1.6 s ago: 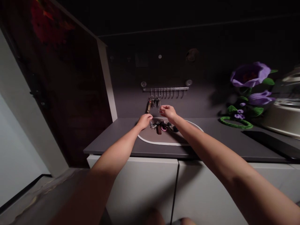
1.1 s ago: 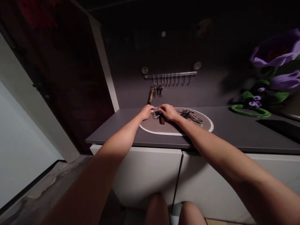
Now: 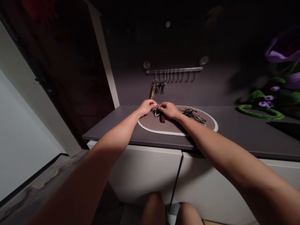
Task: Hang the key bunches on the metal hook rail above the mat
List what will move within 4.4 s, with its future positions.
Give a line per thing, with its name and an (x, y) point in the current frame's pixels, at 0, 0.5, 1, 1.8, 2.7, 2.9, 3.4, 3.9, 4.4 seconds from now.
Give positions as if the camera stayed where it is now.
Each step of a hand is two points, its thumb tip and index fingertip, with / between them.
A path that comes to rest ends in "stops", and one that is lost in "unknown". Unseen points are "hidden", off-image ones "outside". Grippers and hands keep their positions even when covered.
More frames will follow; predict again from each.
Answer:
small silver key bunch: (157, 111) (158, 104) (159, 104) (168, 92) (168, 86) (168, 87) stops
left hand: (157, 104)/(157, 106) (158, 100)/(157, 101) (159, 100)/(159, 101) (161, 105)/(162, 107) (161, 106)/(162, 108) (160, 106)/(162, 107) (159, 105)/(161, 107) (159, 106)/(161, 107) (159, 110)/(160, 111)
right hand: (159, 108)/(158, 109) (159, 102)/(159, 103) (160, 101)/(161, 102) (169, 87)/(171, 89) (170, 80)/(170, 79) (170, 82)/(171, 81) (169, 85)/(170, 84) (168, 89)/(170, 87) (165, 104)/(164, 102)

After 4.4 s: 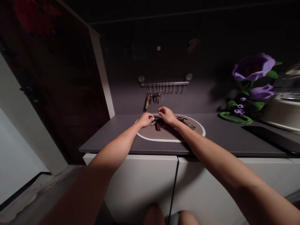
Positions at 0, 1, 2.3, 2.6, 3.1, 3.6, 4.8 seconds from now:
black-headed key on a ring: hidden (152, 120) (155, 114) (156, 113) (159, 114) (163, 105) (165, 95)
left hand: (154, 119)/(155, 119) (152, 117)/(151, 117) (154, 112)/(153, 111) (155, 113)/(155, 112) (157, 115)/(156, 115) stops
right hand: (159, 113)/(157, 111) (158, 116)/(156, 116) (157, 112)/(156, 112) (158, 110)/(157, 110) (160, 110)/(159, 110) (163, 101)/(163, 101) (167, 89)/(166, 89)

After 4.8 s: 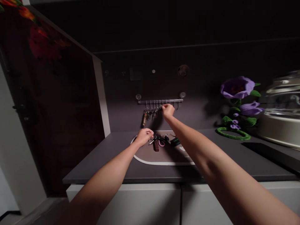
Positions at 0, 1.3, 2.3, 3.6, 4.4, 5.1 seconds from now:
left hand: (154, 133)/(154, 135) (153, 133)/(153, 133) (153, 132)/(153, 131) (164, 136)/(166, 134) unknown

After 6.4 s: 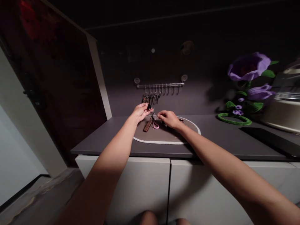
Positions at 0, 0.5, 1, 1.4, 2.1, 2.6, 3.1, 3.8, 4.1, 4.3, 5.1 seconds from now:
key bunch with brown leather fob: (149, 122) (150, 122) (154, 121) (156, 120) (159, 119) (159, 119) (163, 119) (162, 116) (161, 116) (162, 112) (163, 101)
left hand: (148, 104)/(148, 104) (149, 103)/(150, 104) (149, 104)/(149, 103) (152, 105)/(151, 106) (158, 109)/(157, 108) (156, 105)/(157, 107) (154, 106)/(155, 108) (159, 106)/(159, 107) (158, 105)/(158, 105) (153, 106)/(155, 107) (148, 112)/(150, 113)
right hand: (158, 115)/(157, 116) (156, 114)/(156, 115) (158, 111)/(158, 113) (159, 110)/(159, 111) (161, 108)/(161, 110) (160, 108)/(160, 108) (160, 110)/(161, 107) (161, 107)/(161, 108) (162, 105)/(162, 107) (165, 100)/(165, 103) (166, 91)/(165, 92)

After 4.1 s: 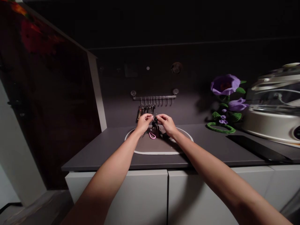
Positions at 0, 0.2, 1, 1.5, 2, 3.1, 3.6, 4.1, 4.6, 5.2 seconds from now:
key bunch with brown leather fob: (157, 128) (159, 124) (159, 113) (159, 115) (157, 113) stops
key bunch with pink loop: (152, 134) (152, 134) (152, 135) (152, 135) (151, 134) (150, 134) (152, 132) (152, 126) (154, 126) (158, 123)
left hand: (153, 116)/(153, 116) (149, 117)/(150, 118) (144, 122)/(146, 123) (143, 124)/(145, 125) (145, 125)/(146, 126) (148, 127)/(148, 128) (148, 123)/(149, 124) (148, 117)/(149, 117) (149, 114)/(150, 115) (152, 117)/(152, 118)
right hand: (157, 117)/(157, 117) (159, 112)/(160, 114) (160, 102)/(159, 104) (160, 104)/(159, 106) (156, 112)/(156, 112) (151, 128)/(150, 128) (152, 125)/(151, 125) (152, 119)/(150, 119) (152, 117)/(151, 118) (157, 113)/(157, 115)

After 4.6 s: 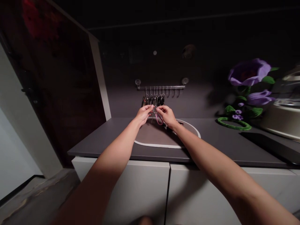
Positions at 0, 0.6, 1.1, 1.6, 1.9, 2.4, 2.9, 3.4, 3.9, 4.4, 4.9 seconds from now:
key bunch with pink loop: (158, 117) (163, 115) (169, 105) (169, 101) (168, 104) stops
left hand: (154, 105)/(155, 106) (157, 109)/(157, 110) (160, 115)/(160, 117) (159, 116)/(160, 118) (159, 116)/(160, 118) (159, 117)/(160, 119) (158, 117)/(159, 118) (161, 116)/(161, 117) (163, 120)/(163, 122) (161, 119)/(162, 121) (160, 114)/(161, 115)
right hand: (157, 109)/(156, 109) (163, 104)/(163, 107) (171, 96)/(170, 98) (170, 93)/(168, 94) (170, 96)/(169, 96) (170, 98)/(168, 98) (170, 99)/(170, 97) (171, 109)/(171, 107) (169, 115)/(166, 115) (167, 117)/(165, 117) (167, 117)/(165, 117)

